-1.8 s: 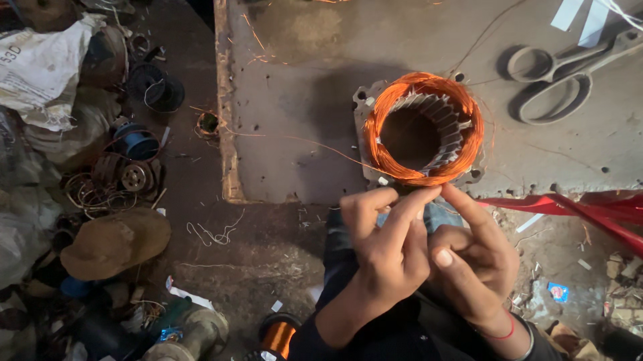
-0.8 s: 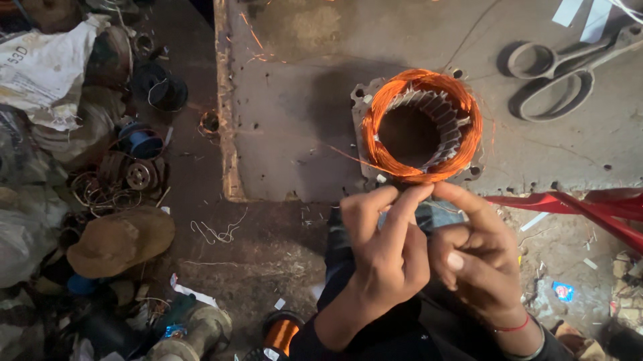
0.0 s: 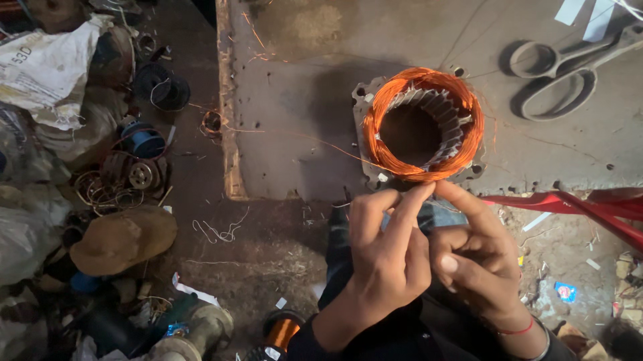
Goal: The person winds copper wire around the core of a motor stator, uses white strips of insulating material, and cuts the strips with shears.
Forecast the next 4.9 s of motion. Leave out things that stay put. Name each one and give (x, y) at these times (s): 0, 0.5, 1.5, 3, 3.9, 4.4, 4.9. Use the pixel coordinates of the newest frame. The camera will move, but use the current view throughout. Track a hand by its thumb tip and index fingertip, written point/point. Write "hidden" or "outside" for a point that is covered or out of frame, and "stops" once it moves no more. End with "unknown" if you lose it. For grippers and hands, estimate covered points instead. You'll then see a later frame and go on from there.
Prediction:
motor stator with copper windings: (421, 128) (421, 128) (427, 130) (425, 133) (406, 138) (412, 137) (412, 137)
left hand: (413, 226)/(425, 181) (397, 211)/(404, 202) (435, 175)/(444, 139) (435, 186)/(446, 150) (392, 195)/(402, 184) (390, 206)/(382, 196) (374, 255)/(384, 266)
right hand: (447, 260)/(442, 185) (461, 208)/(470, 197) (464, 179)/(474, 174) (462, 194)/(475, 188) (487, 319)/(482, 305) (516, 285)/(515, 286) (452, 287)/(460, 269)

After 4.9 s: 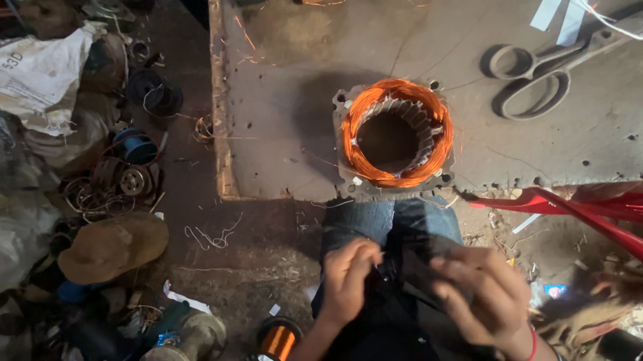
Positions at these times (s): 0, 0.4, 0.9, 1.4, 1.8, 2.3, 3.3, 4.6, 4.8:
motor stator with copper windings: (395, 136) (395, 136) (395, 136) (395, 136) (389, 139) (397, 138) (368, 146) stops
left hand: (365, 251)/(376, 261) (283, 250)/(286, 242) (327, 54)/(354, 64) (385, 232)/(365, 203) (407, 223)/(334, 172) (409, 199)/(401, 169) (465, 353)/(475, 349) (291, 106)/(288, 87) (362, 196)/(344, 187)
right hand: (439, 279)/(446, 260) (446, 178)/(461, 164) (499, 195)/(510, 201) (633, 118)/(541, 59) (511, 168)/(482, 99) (624, 160)/(606, 147) (420, 248)/(406, 240) (419, 270)/(433, 234) (434, 202)/(476, 157)

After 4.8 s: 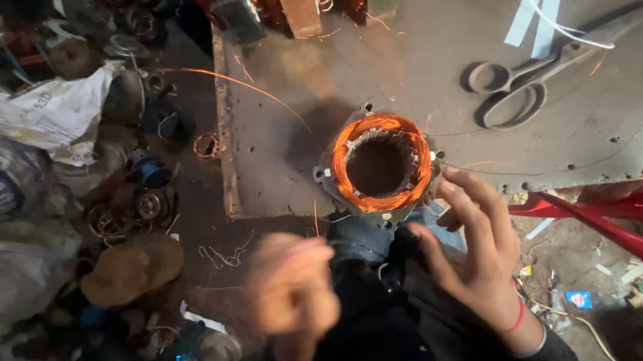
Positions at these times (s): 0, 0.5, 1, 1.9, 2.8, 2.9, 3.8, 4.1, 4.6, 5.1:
left hand: (343, 229)/(326, 221) (339, 236)/(334, 234) (392, 264)/(385, 260) (401, 287)/(394, 283) (415, 290)/(400, 283) (415, 291)/(402, 282) (358, 226)/(322, 221) (370, 229)/(333, 226) (394, 252)/(394, 236) (394, 242)/(399, 232)
right hand: (413, 229)/(444, 187) (402, 264)/(407, 262) (410, 235)/(409, 213) (434, 194)/(437, 190) (509, 242)/(507, 244) (464, 243)/(459, 237) (406, 238)/(397, 239) (408, 272)/(408, 259) (410, 253)/(406, 233) (426, 234)/(426, 227)

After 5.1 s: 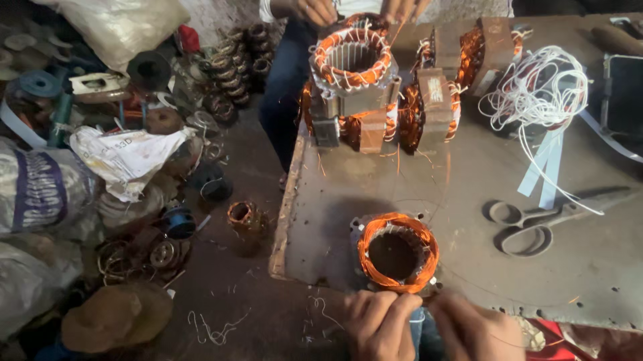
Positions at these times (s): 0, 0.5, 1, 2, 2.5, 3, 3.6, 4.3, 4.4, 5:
motor stator with copper windings: (396, 253) (396, 253) (396, 253) (396, 253) (396, 253) (396, 253) (374, 237) (380, 240) stops
left hand: (408, 305)/(415, 295) (418, 306)/(423, 296) (411, 307)/(417, 302) (344, 346)/(346, 344) (324, 318)/(319, 312) (363, 287)/(347, 282) (367, 279)/(347, 278) (353, 275)/(361, 261) (356, 275)/(361, 261) (392, 355)/(395, 355)
right hand: (433, 313)/(433, 306) (446, 312)/(447, 302) (436, 326)/(432, 312) (416, 293)/(417, 280) (434, 282)/(439, 269) (487, 325)/(494, 329) (490, 331)/(487, 348) outside outside (510, 359)/(497, 347)

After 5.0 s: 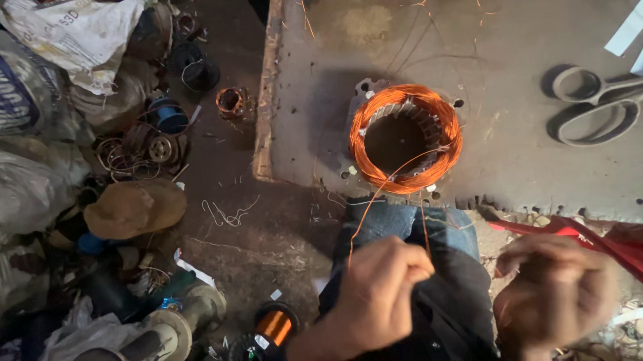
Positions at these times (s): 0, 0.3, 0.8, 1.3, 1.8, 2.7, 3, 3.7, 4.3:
motor stator with copper windings: (405, 138) (405, 138) (405, 138) (405, 138) (405, 138) (406, 135) (420, 133) (423, 117) (435, 115)
left hand: (417, 268)/(421, 269) (460, 314)/(469, 311) (452, 218)/(468, 204) (468, 253)/(483, 252) (408, 216)/(417, 202) (403, 191)/(420, 159) (388, 180)/(410, 164) (442, 173)/(456, 155) (371, 99)/(341, 43)
right hand: (564, 272)/(546, 257) (446, 238)/(439, 221) (458, 218)/(429, 216) (436, 235)/(431, 233) (458, 231)/(450, 230) (456, 214)/(442, 206) (492, 274)/(478, 263) (487, 278)/(495, 249) outside

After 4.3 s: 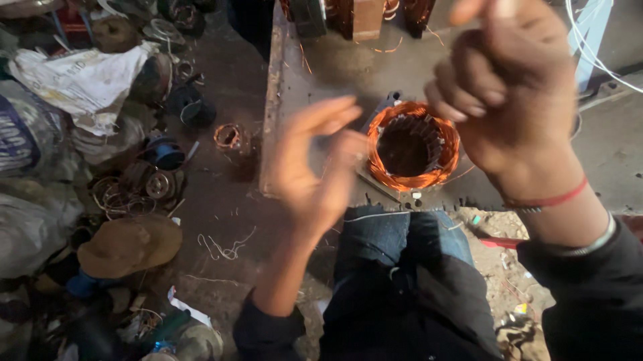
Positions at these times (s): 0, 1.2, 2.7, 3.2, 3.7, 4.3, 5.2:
motor stator with copper windings: (412, 146) (430, 163) (442, 134) (440, 154) (441, 162) (455, 142) (436, 143)
large metal shears: (603, 95) (603, 95) (603, 95) (603, 95) (603, 95) (603, 95) outside
left hand: (358, 135)/(331, 92) (449, 137)/(455, 140) (457, 164)/(456, 161) (467, 149)/(468, 143) (462, 158)/(469, 152) (484, 148)/(493, 144) (349, 146)/(347, 132)
right hand: outside/(462, 34) (503, 158)/(492, 113) (520, 169)/(523, 157) (513, 149)/(515, 138) (503, 177)/(511, 166) (628, 125)/(626, 116) (613, 119)/(630, 90)

